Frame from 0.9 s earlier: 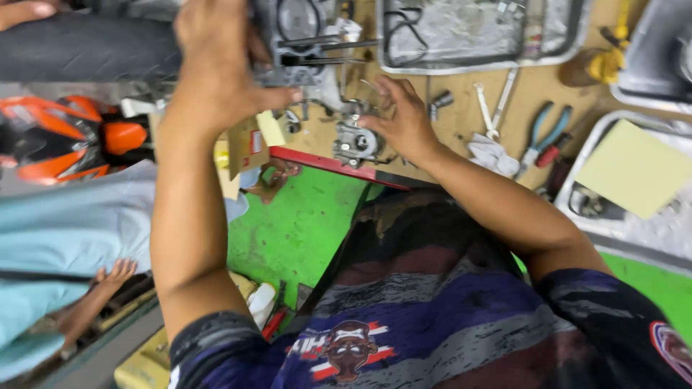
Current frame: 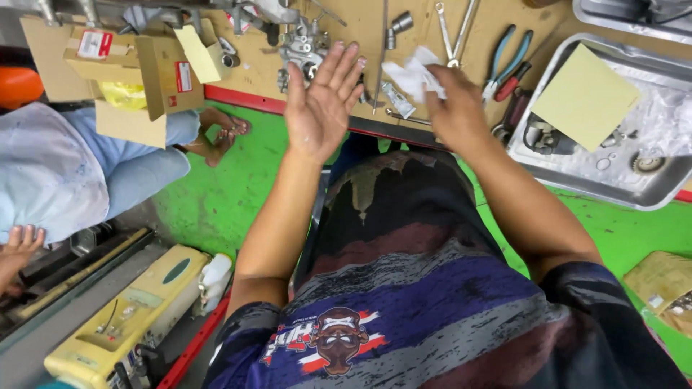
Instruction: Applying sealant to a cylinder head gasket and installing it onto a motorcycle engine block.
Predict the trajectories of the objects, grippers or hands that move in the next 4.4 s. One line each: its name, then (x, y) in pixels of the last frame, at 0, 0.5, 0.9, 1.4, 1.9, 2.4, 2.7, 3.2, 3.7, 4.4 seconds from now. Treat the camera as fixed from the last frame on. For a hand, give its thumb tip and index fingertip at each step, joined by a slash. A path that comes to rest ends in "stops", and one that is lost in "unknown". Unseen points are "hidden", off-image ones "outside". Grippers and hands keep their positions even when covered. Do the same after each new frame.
crumpled white wiping rag: (414, 73) (412, 51) (426, 68) (389, 90) (449, 29) (473, 101) (449, 54) (419, 32) (446, 95) hidden
left hand: (290, 67)/(345, 44) (377, 75)/(419, 73) (394, 77)/(430, 59) (356, 50)/(414, 32) (429, 85)/(441, 68) (472, 106)/(472, 63) (451, 56)/(449, 28) (422, 37)/(429, 11) (419, 35)/(429, 34) (476, 74)/(475, 77)
right hand: (427, 92)/(423, 73) (422, 52)/(411, 62) (411, 72)/(430, 42) (388, 127)/(386, 93) (447, 53)/(447, 10) (589, 24)/outside (571, 81)/(505, 5) (444, 108)/(430, 69) (441, 100)/(440, 68) (484, 41)/(483, 36)

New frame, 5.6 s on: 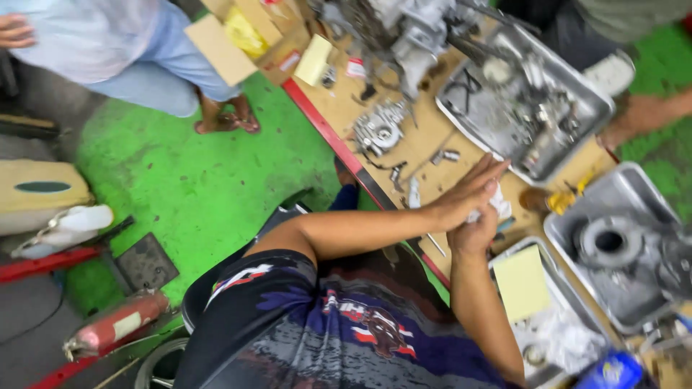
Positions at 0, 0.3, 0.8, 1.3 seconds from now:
crumpled white wiping rag: (496, 205) (528, 226) (454, 215) (462, 211)
left hand: (500, 191)/(509, 162) (523, 220)/(542, 192) (470, 191)/(471, 207) (336, 165)/(340, 168)
right hand: (496, 194)/(482, 176) (602, 240)/(591, 172) (456, 215)/(465, 203) (408, 170)/(418, 171)

